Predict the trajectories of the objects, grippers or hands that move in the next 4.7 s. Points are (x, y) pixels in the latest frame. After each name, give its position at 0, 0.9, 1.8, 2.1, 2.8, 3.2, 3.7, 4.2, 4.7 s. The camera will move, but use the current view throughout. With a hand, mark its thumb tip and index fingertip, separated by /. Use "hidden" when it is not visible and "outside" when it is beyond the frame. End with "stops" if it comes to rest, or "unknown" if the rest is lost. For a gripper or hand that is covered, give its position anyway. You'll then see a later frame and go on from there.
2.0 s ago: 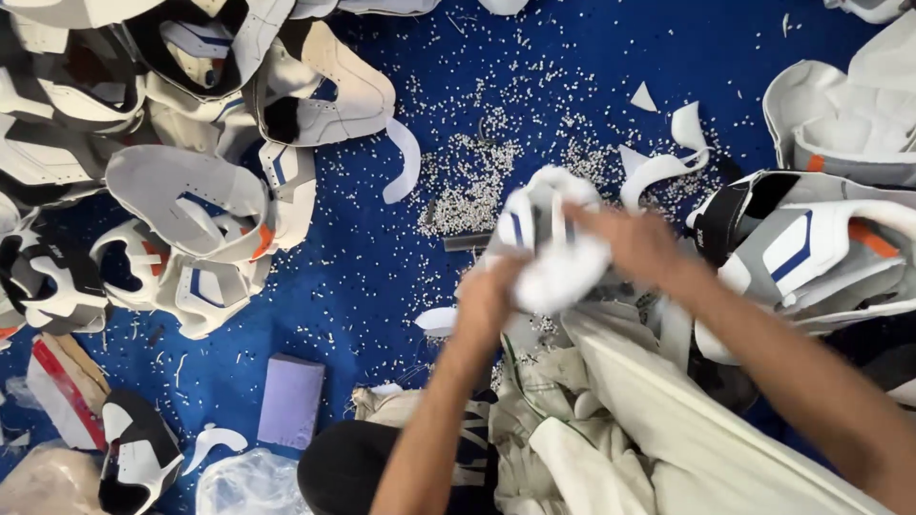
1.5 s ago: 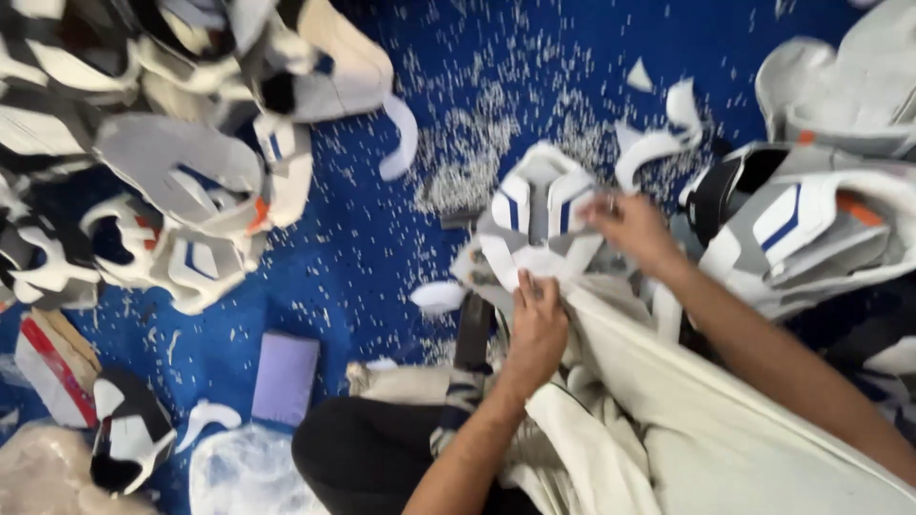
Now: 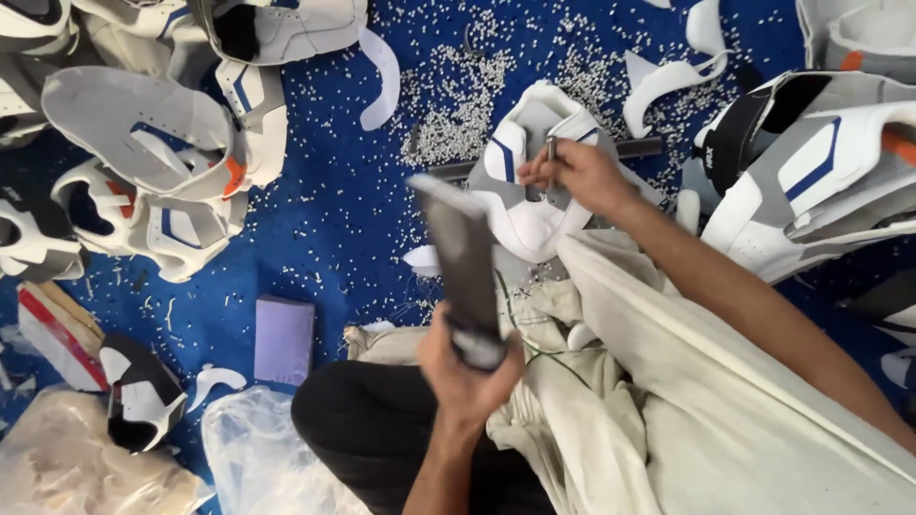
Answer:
flat metal striking bar with wrapped handle: (464, 275) (526, 229) (510, 292) (469, 245) (408, 274) (439, 399) (434, 387) (451, 363) (484, 304)
small metal hole punch: (550, 160) hidden (549, 157) (572, 95) (514, 151) (508, 197) (514, 178) (517, 171) (519, 169)
left hand: (517, 332)/(480, 321) (535, 294)/(503, 274) (529, 288)/(502, 277) (527, 304)/(488, 285) (476, 323)/(445, 320) (502, 331)/(465, 319) (501, 328)/(473, 322) (506, 312)/(483, 312) (510, 292)/(483, 278)
right hand: (547, 158)/(544, 168) (547, 178)/(532, 167) (546, 149)/(537, 143) (573, 82)/(562, 97) (505, 165)/(502, 168) (504, 208)/(492, 192) (512, 189)/(497, 176) (521, 177)/(503, 176) (526, 169)/(504, 168)

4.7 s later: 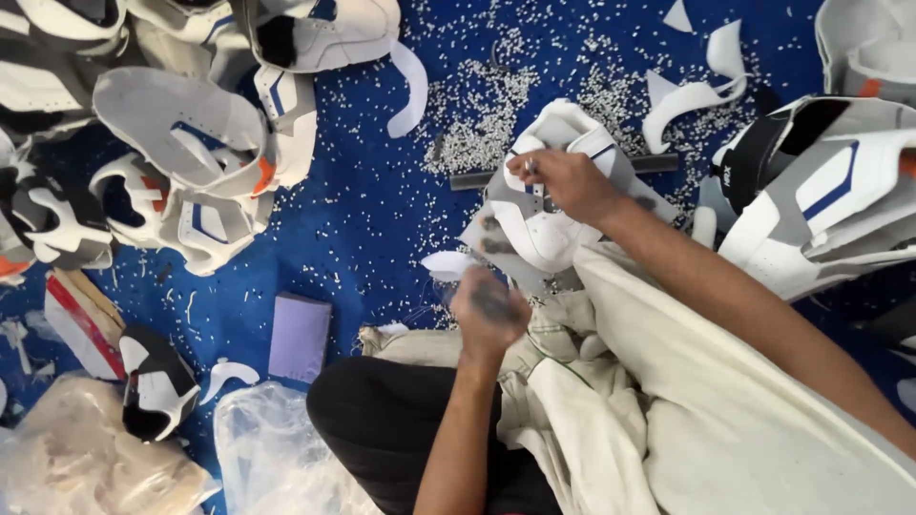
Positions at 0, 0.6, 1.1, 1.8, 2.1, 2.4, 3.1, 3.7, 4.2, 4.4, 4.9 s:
white and grey shoe upper with blue stripes: (555, 186) (555, 186) (555, 186) (574, 153) hidden hidden hidden hidden hidden hidden hidden
white and grey shoe upper with blue stripes: (837, 207) (837, 207) (837, 207) outside outside outside (515, 159) (551, 169) (542, 170) stops
flat metal striking bar with wrapped handle: (492, 300) (504, 223) (502, 204) (480, 328) (480, 328) (480, 328) (480, 328) (480, 328) (484, 314) (485, 308) (487, 280)
small metal hole punch: (531, 167) hidden hidden outside (838, 183) (753, 174) (590, 158) (591, 157) (591, 156) (552, 168) (547, 185)
left hand: (519, 287)/(493, 272) (519, 282)/(490, 264) (506, 267)/(484, 260) (526, 149)/(510, 141) outside (451, 245)/(448, 235) (479, 150)/(475, 115) (532, 253)/(549, 227) (524, 314)/(508, 262) (505, 360)/(460, 304) (516, 349)/(456, 291)
right hand: (537, 168)/(516, 166) (530, 170)/(508, 153) (529, 153)/(518, 148) outside outside outside (556, 184)/(542, 114) (613, 234)/(581, 209) (578, 153)/(568, 151) (545, 175)/(544, 176) (549, 192)/(525, 180)

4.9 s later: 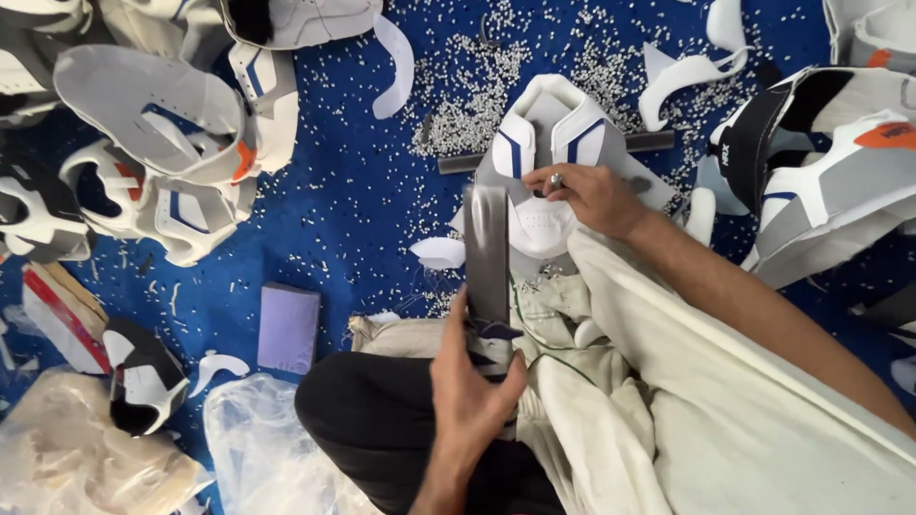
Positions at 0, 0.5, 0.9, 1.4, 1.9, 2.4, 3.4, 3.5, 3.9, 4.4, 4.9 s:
flat metal striking bar with wrapped handle: (488, 279) (512, 253) (440, 443) (444, 340) (475, 302) (479, 341) (482, 253) (461, 268) (435, 445) (422, 436) (459, 359)
small metal hole punch: (554, 182) (584, 167) (563, 157) (561, 144) (568, 115) (569, 116) (587, 96) (541, 156) (524, 172) (533, 157) (535, 164)
left hand: (521, 354)/(460, 292) (532, 308)/(507, 295) (530, 379)/(473, 352) (536, 315)/(485, 288) (537, 298)/(499, 273) (542, 301)/(471, 282) (518, 314)/(489, 306) (510, 324)/(479, 320) (510, 377)/(481, 357) (513, 342)/(475, 329) (514, 317)/(492, 310)
right hand: (555, 190)/(532, 176) (569, 174)/(560, 173) (558, 160)/(551, 166) (554, 143)/(547, 146) (563, 115)/(556, 121) (563, 111)/(557, 119) (599, 78)/(589, 86) (540, 152)/(531, 147) (526, 180)/(519, 184) (522, 169)/(519, 173) (529, 162)/(525, 169)

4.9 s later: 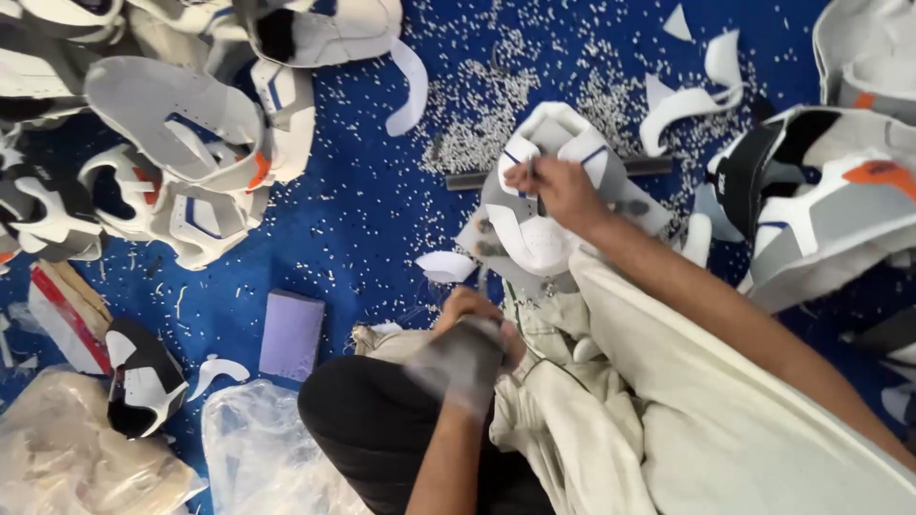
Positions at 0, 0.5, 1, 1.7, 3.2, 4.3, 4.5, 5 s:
white and grey shoe upper with blue stripes and orange patch: (836, 223) (836, 223) (836, 223) (836, 223) (567, 145) (553, 185) (551, 164) (551, 164)
flat metal striking bar with wrapped handle: (458, 360) (495, 276) (507, 232) (470, 273) (487, 346) (487, 346) (487, 346) (483, 325)
small metal hole punch: (534, 173) (524, 181) (548, 152) (586, 105) (618, 163) (621, 209) (619, 140) (556, 171)
left hand: (511, 319)/(489, 311) (521, 301)/(494, 283) (522, 285)/(495, 262) (495, 335)/(472, 325) (522, 187)/(501, 147) (555, 277)/(552, 246) (534, 305)/(532, 272) (492, 363)/(460, 317)
right hand: (528, 171)/(524, 178) (532, 171)/(518, 169) (526, 166)/(516, 159) (577, 111)/(569, 123) (590, 164)/(589, 112) (614, 212)/(600, 194) (599, 156)/(596, 151) (552, 181)/(548, 179)

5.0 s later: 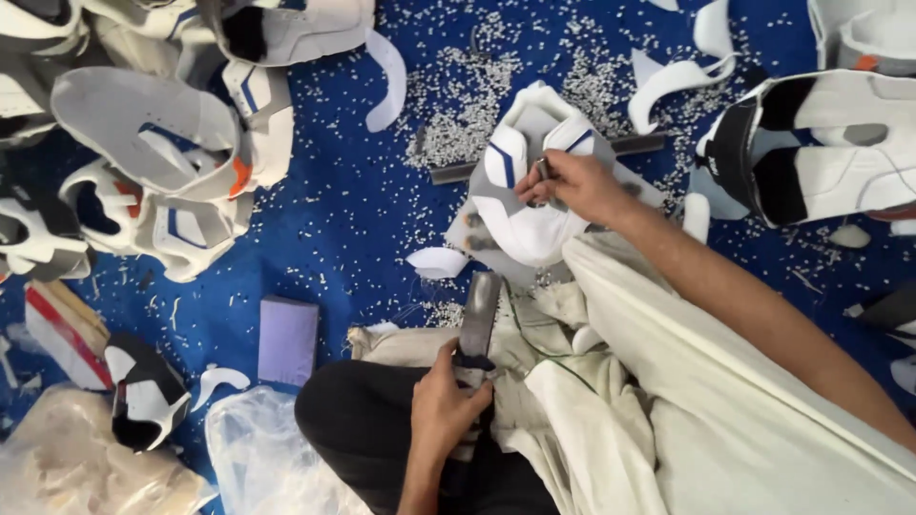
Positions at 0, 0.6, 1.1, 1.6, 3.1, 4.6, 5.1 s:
flat metal striking bar with wrapped handle: (474, 351) (513, 261) (372, 449) (452, 348) (437, 434) (468, 342) (485, 267)
small metal hole punch: (544, 175) (546, 168) (548, 163) (543, 148) (543, 131) (505, 186) (502, 189)
left hand: (490, 377)/(455, 331) (524, 317)/(498, 303) (514, 376)/(454, 344) (526, 327)/(485, 311) (525, 336)/(480, 308) (470, 309)/(472, 313) (512, 303)/(486, 286)
right hand: (540, 185)/(536, 183) (541, 218)/(522, 212) (543, 170)/(538, 176) (539, 153)/(533, 158) (547, 130)/(533, 140) (512, 181)/(497, 183) (512, 180)/(495, 180)

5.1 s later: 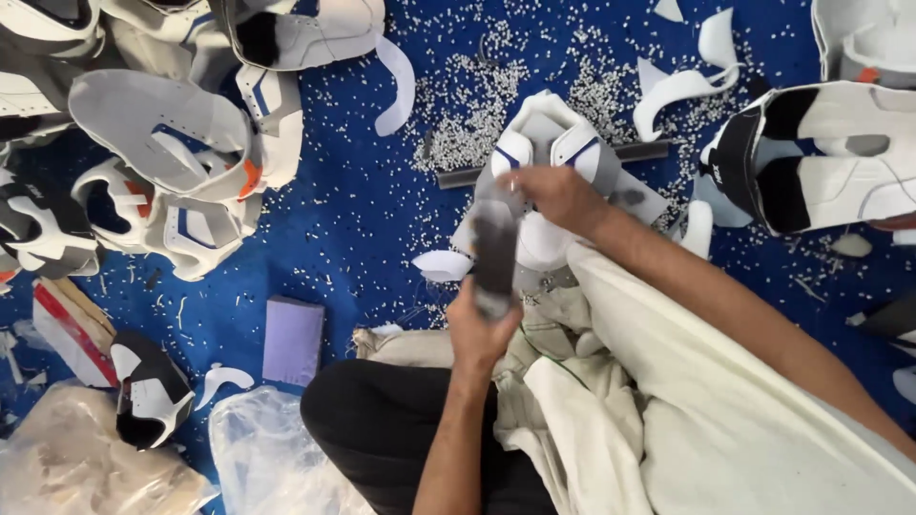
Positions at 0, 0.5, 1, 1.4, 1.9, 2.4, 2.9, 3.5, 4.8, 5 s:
white and grey shoe upper with blue stripes and orange patch: (544, 177) (544, 177) (544, 177) (544, 177) (544, 177) outside hidden hidden hidden hidden
black and white shoe upper: (822, 157) (822, 157) (822, 157) (822, 157) (822, 157) (790, 130) (529, 177) (547, 191) (551, 172) (551, 172)
flat metal striking bar with wrapped handle: (494, 260) (499, 234) (496, 240) (482, 295) (465, 355) (465, 355) (465, 355) (465, 355) (465, 355) (462, 341)
small metal hole punch: (512, 186) (516, 169) (520, 152) (522, 143) (710, 135) (744, 202) (631, 118) hidden (572, 175) (557, 176)
left hand: (518, 298)/(492, 281) (518, 285)/(491, 280) (515, 293)/(489, 278) (521, 285)/(488, 258) (489, 298)/(452, 263) outside (474, 177)/(471, 148) (521, 268)/(545, 234) (481, 336)/(454, 299) (482, 373)/(454, 325)
right hand: (523, 177)/(506, 176) (524, 180)/(512, 172) (525, 164)/(506, 153) (520, 140)/(514, 138) (690, 154)/(689, 130) (711, 188)/(734, 183) (577, 156)/(596, 97) (592, 258)/(570, 227) (565, 173)/(564, 173) (550, 184)/(548, 186)

